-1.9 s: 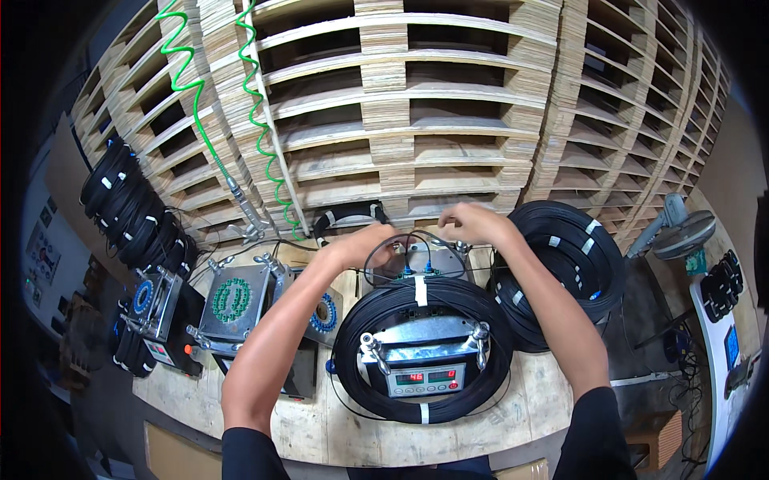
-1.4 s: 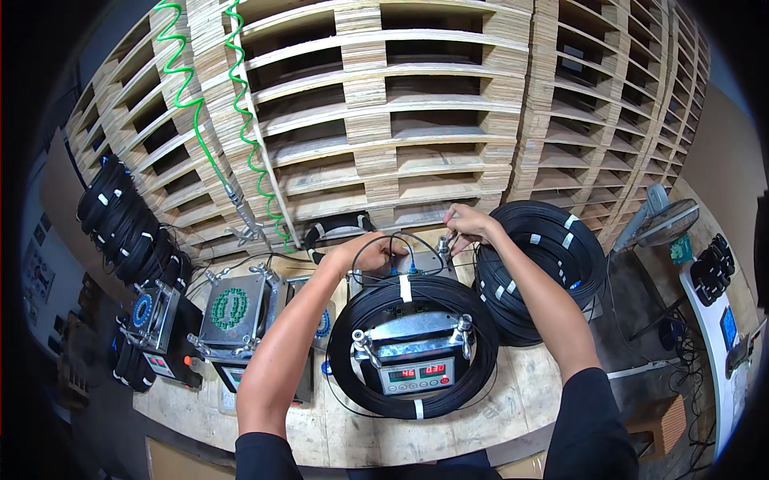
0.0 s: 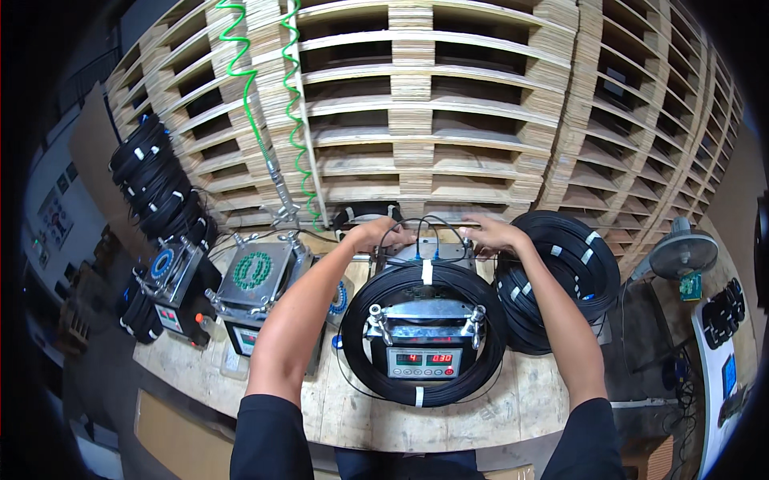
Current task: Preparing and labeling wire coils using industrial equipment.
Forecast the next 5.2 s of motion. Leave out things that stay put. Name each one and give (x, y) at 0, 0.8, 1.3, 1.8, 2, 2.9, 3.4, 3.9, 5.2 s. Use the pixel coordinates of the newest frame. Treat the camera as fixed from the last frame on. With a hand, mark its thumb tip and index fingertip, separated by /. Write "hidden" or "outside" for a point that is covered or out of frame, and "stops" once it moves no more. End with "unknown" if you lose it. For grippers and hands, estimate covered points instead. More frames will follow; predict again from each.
left hand: (408, 238)/(400, 247) (373, 223)/(376, 234) (374, 223)/(375, 235) (371, 224)/(378, 231) (380, 221)/(383, 233) (397, 331)/(386, 318) (363, 323)/(358, 319) stops
right hand: (457, 227)/(457, 222) (458, 229)/(454, 220) (458, 230)/(455, 220) (453, 229)/(452, 219) (458, 230)/(458, 218) (466, 223)/(473, 207) (491, 325)/(493, 310) (492, 328)/(491, 316) (488, 327)/(498, 318)

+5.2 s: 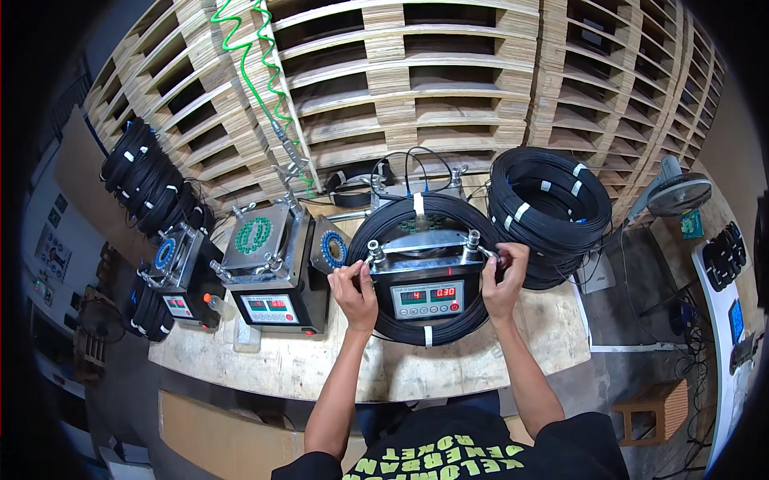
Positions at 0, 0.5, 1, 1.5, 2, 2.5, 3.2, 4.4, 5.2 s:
left hand: (365, 267)/(359, 266) (363, 268)/(358, 266) (363, 269)/(359, 266) (349, 273)/(349, 267) (341, 280)/(339, 271) (342, 282)/(343, 273) (344, 282)/(342, 266) (356, 263)/(343, 249) (339, 244)/(347, 245)
right hand: (489, 256)/(497, 246) (494, 250)/(497, 245) (491, 250)/(495, 244) (503, 264)/(508, 252) (503, 264)/(503, 258) (494, 278)/(505, 255) (500, 270)/(504, 250) (505, 239)/(503, 231) (505, 230)/(498, 230)

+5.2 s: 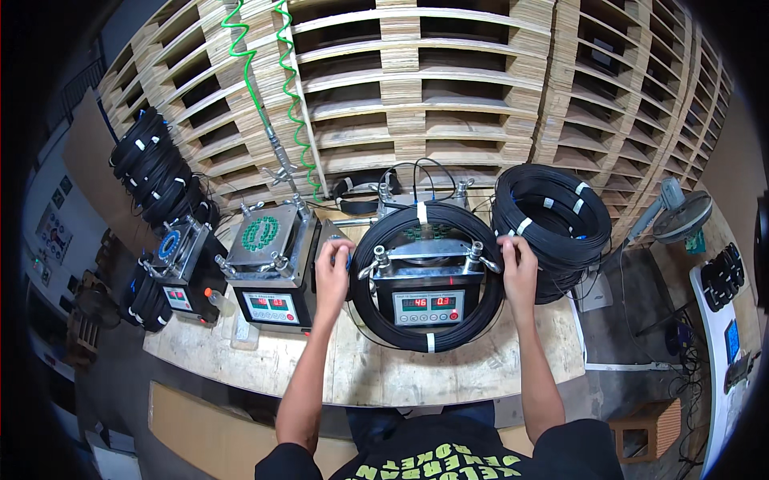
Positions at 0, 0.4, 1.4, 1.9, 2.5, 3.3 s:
left hand: (344, 248)/(352, 249) (358, 193)/(365, 197) (352, 233)/(358, 227) (350, 243)/(360, 234) (351, 246)/(362, 236) (383, 204)/(388, 206)
right hand: (507, 243)/(501, 243) (474, 191)/(470, 184) (475, 293)/(515, 264) (449, 317)/(491, 287) (450, 319)/(490, 288) (458, 194)/(454, 194)

